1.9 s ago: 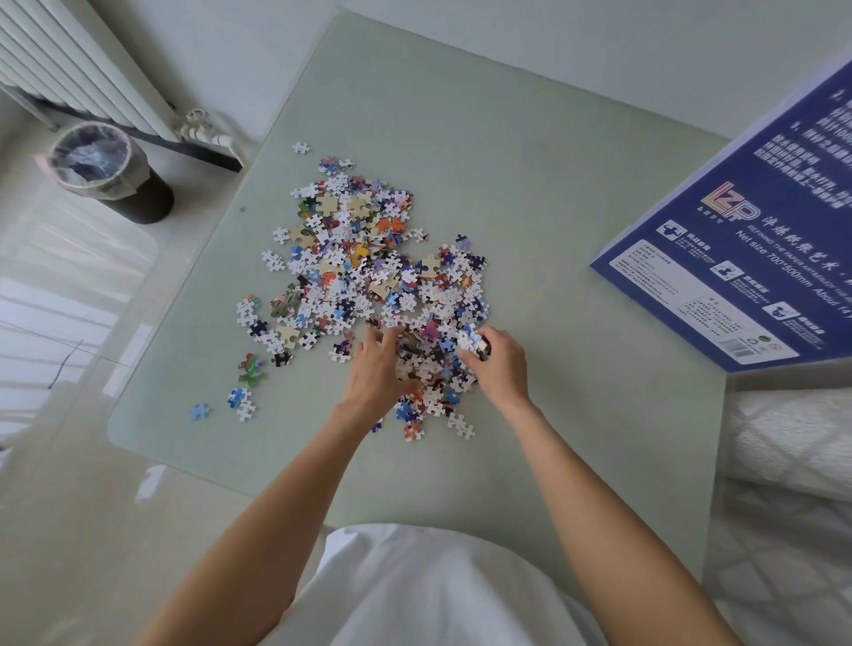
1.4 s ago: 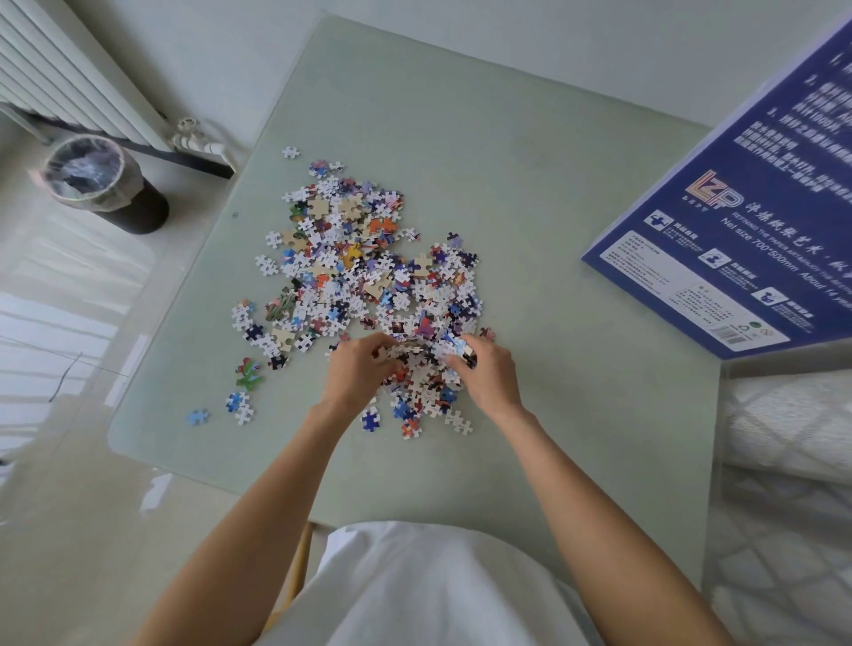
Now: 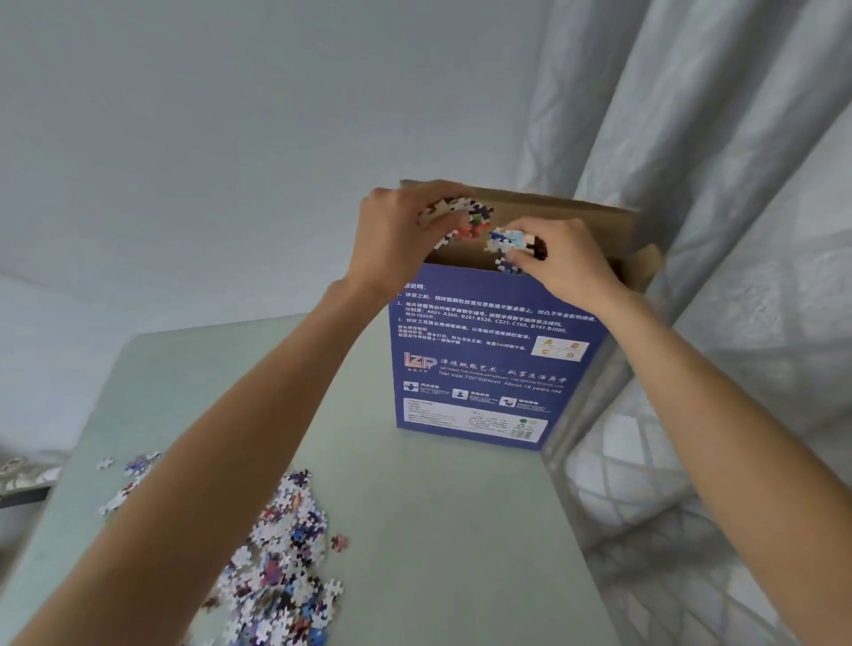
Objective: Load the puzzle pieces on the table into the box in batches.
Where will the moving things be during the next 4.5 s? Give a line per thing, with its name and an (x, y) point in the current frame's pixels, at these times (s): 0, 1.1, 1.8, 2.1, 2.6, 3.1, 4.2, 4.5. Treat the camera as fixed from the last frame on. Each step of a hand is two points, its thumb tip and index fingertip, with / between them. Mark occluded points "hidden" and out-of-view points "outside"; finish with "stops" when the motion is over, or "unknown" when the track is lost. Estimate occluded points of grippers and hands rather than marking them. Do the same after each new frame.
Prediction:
pile of jigsaw puzzle pieces: (273, 566) (273, 566) (273, 566) (273, 566) (273, 566) (227, 549) (260, 564) (260, 564)
left hand: (463, 215)/(467, 195) (462, 254)/(454, 262) (259, 575)/(230, 534) outside/(193, 633) outside (180, 623)/(146, 604) (246, 611)/(236, 582) (229, 601)/(226, 576)
right hand: (505, 254)/(498, 231) (505, 246)/(500, 253) (335, 555)/(342, 507) outside/(287, 594) (302, 576)/(320, 511) (254, 630)/(253, 578) (255, 611)/(270, 568) (268, 593)/(275, 555)

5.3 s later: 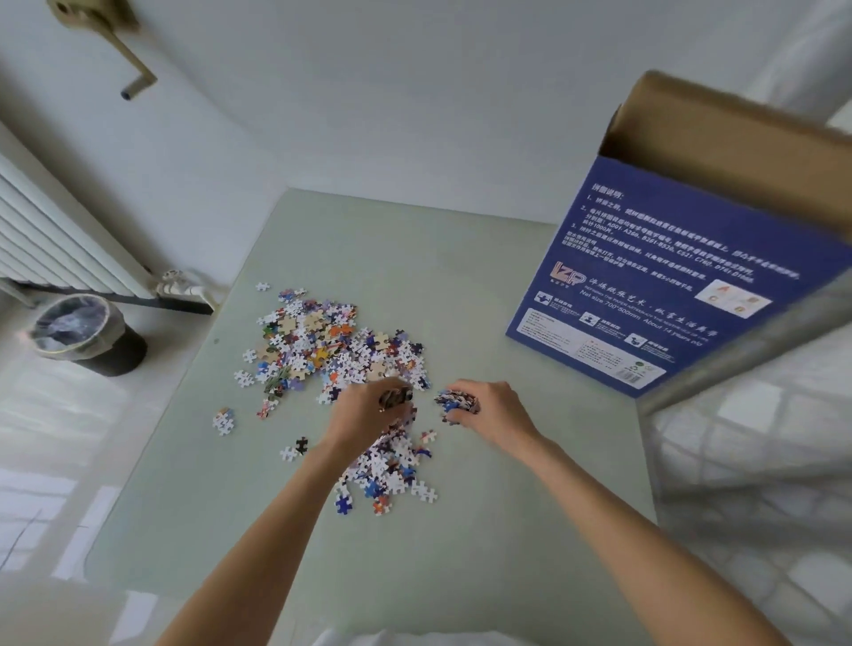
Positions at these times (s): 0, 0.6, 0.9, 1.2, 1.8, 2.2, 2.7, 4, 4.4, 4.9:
handful of puzzle pieces: (395, 398) (653, 119) (699, 119) (694, 146) hidden hidden hidden hidden hidden hidden
handful of puzzle pieces: (457, 404) (783, 138) (753, 169) (778, 167) hidden hidden hidden hidden hidden hidden
handful of puzzle pieces: hidden hidden hidden hidden hidden hidden hidden (344, 362) (334, 352) (342, 393)
handful of puzzle pieces: hidden hidden hidden hidden hidden hidden hidden (387, 372) (393, 375) (429, 410)
left hand: (407, 404)/(408, 383) (665, 127)/(665, 97) (702, 127)/(730, 95) (703, 158)/(720, 134) (686, 172)/(692, 162) (528, 240)/(534, 242) (313, 414)/(304, 387) (343, 371)/(340, 344) (334, 353)/(332, 349) (352, 394)/(346, 393)
right hand: (448, 413)/(443, 391) (767, 142)/(785, 108) (730, 181)/(737, 158) (734, 183)/(734, 157) (718, 168)/(709, 150) (569, 266)/(556, 250) (403, 375)/(412, 339) (381, 377)/(379, 365) (384, 378)/(385, 367) (423, 410)/(419, 398)

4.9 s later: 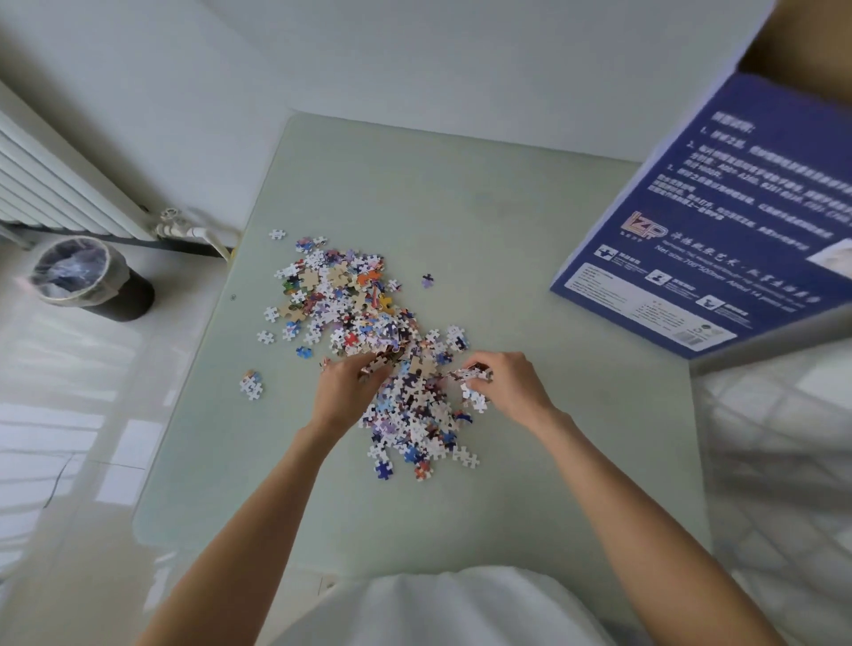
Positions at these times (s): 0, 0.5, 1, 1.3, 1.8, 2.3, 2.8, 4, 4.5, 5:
handful of puzzle pieces: (377, 364) (644, 163) outside (835, 94) hidden hidden hidden hidden hidden hidden
handful of puzzle pieces: (473, 382) outside outside outside hidden hidden hidden hidden hidden hidden
handful of puzzle pieces: hidden hidden hidden hidden hidden hidden hidden (389, 416) (376, 417) (351, 412)
handful of puzzle pieces: hidden hidden hidden hidden hidden hidden hidden (415, 410) (426, 409) (463, 405)
left hand: (389, 366)/(380, 362) (659, 166)/(644, 158) outside (823, 86)/outside (833, 71)/(839, 52) (838, 87)/(824, 73) (402, 388)/(393, 361) (401, 428)/(387, 398) (389, 422)/(382, 412) (368, 412)/(363, 401)
right hand: (466, 383)/(461, 369) outside outside outside outside outside (469, 400)/(463, 367) (407, 430)/(407, 393) (420, 415)/(419, 385) (459, 405)/(461, 387)

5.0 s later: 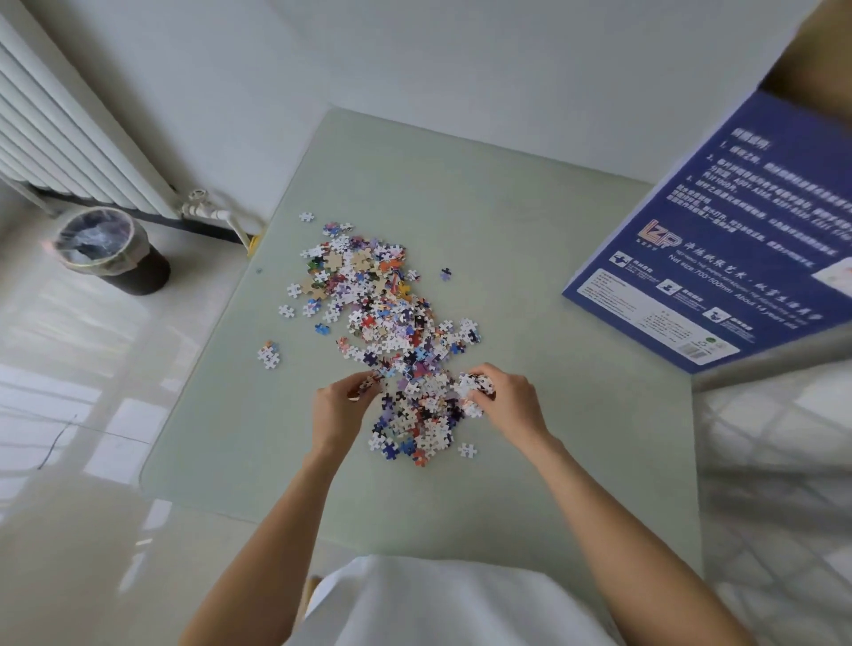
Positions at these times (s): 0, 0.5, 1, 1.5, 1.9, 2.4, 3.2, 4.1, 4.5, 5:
handful of puzzle pieces: (365, 386) (671, 185) (848, 103) hidden hidden hidden hidden hidden hidden hidden
handful of puzzle pieces: (473, 390) (793, 239) outside outside outside hidden hidden hidden hidden hidden
handful of puzzle pieces: hidden hidden hidden hidden hidden hidden hidden (372, 343) (376, 338) (350, 336)
handful of puzzle pieces: hidden hidden hidden hidden hidden hidden hidden (404, 337) (416, 332) (432, 332)
left hand: (381, 387)/(377, 378) (691, 201)/(687, 180) outside/(838, 109) outside (843, 104)/(845, 107) (783, 123)/(751, 133) (317, 355)/(273, 332) (379, 350)/(370, 324) (378, 339)/(375, 326) (348, 339)/(355, 331)
right hand: (470, 389)/(472, 374) (779, 237)/(798, 204) outside outside outside (847, 155)/(833, 138) (405, 338)/(419, 302) (396, 346)/(395, 321) (417, 335)/(414, 322) (429, 337)/(427, 325)

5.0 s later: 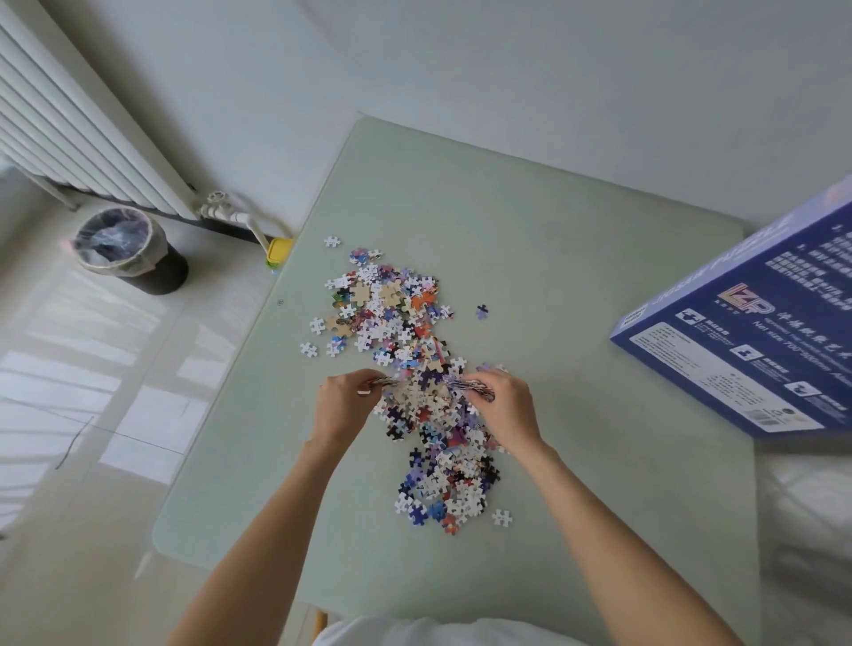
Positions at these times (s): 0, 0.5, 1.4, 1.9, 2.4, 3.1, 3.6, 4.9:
handful of puzzle pieces: (378, 385) (520, 381) outside hidden hidden hidden hidden hidden
handful of puzzle pieces: (469, 386) (647, 411) outside hidden hidden hidden hidden hidden
handful of puzzle pieces: hidden hidden hidden hidden hidden hidden (449, 458) (506, 467)
left hand: (376, 388)/(383, 379) (517, 387)/(528, 371) outside outside (584, 374)/(574, 351) (454, 533)/(415, 445) (443, 496)/(414, 425) (452, 472)/(444, 438)
right hand: (466, 392)/(463, 376) (629, 419)/(626, 396) outside outside (628, 412)/(619, 384) (455, 511)/(457, 437) (446, 480)/(441, 427) (490, 472)/(496, 458)

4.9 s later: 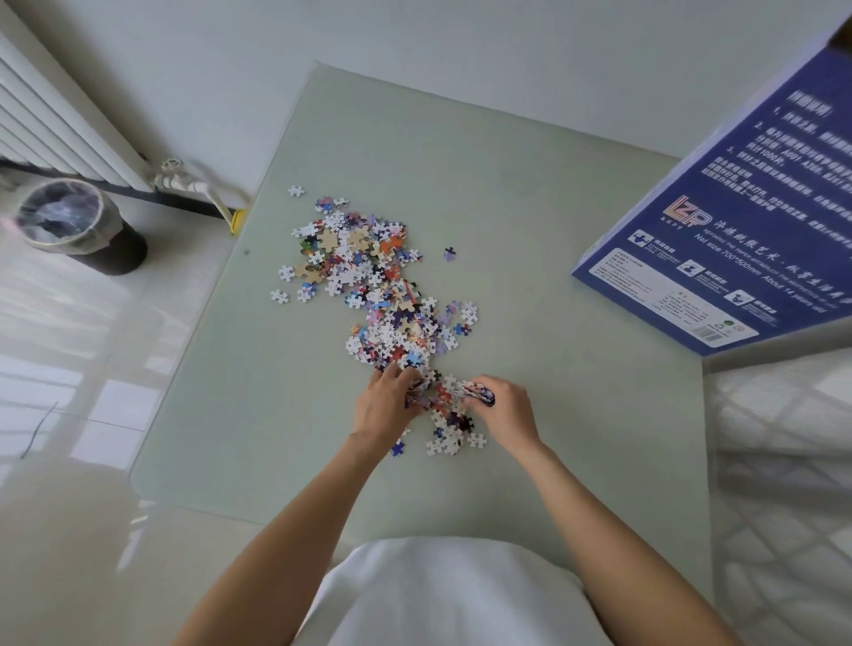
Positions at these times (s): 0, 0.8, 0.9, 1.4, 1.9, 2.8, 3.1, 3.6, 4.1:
pile of jigsaw puzzle pieces: (386, 313) (386, 313) (386, 313) (386, 313) (386, 313) (386, 313) (386, 313) (392, 321) (401, 339)
handful of puzzle pieces: (415, 394) (479, 344) (527, 319) outside outside hidden hidden hidden hidden
handful of puzzle pieces: (478, 393) (582, 368) (655, 339) outside hidden hidden hidden hidden hidden
left hand: (427, 401)/(418, 372) (499, 364)/(493, 344) (555, 336)/(549, 315) outside outside (525, 230)/(523, 221) (350, 276)/(328, 244) (312, 222)/(281, 196) (340, 249)/(338, 223)
right hand: (463, 398)/(468, 386) (565, 382)/(565, 376) (632, 346)/(629, 336) outside outside (596, 255)/(585, 240) (462, 298)/(474, 262) (358, 223)/(368, 193) (353, 239)/(342, 221)

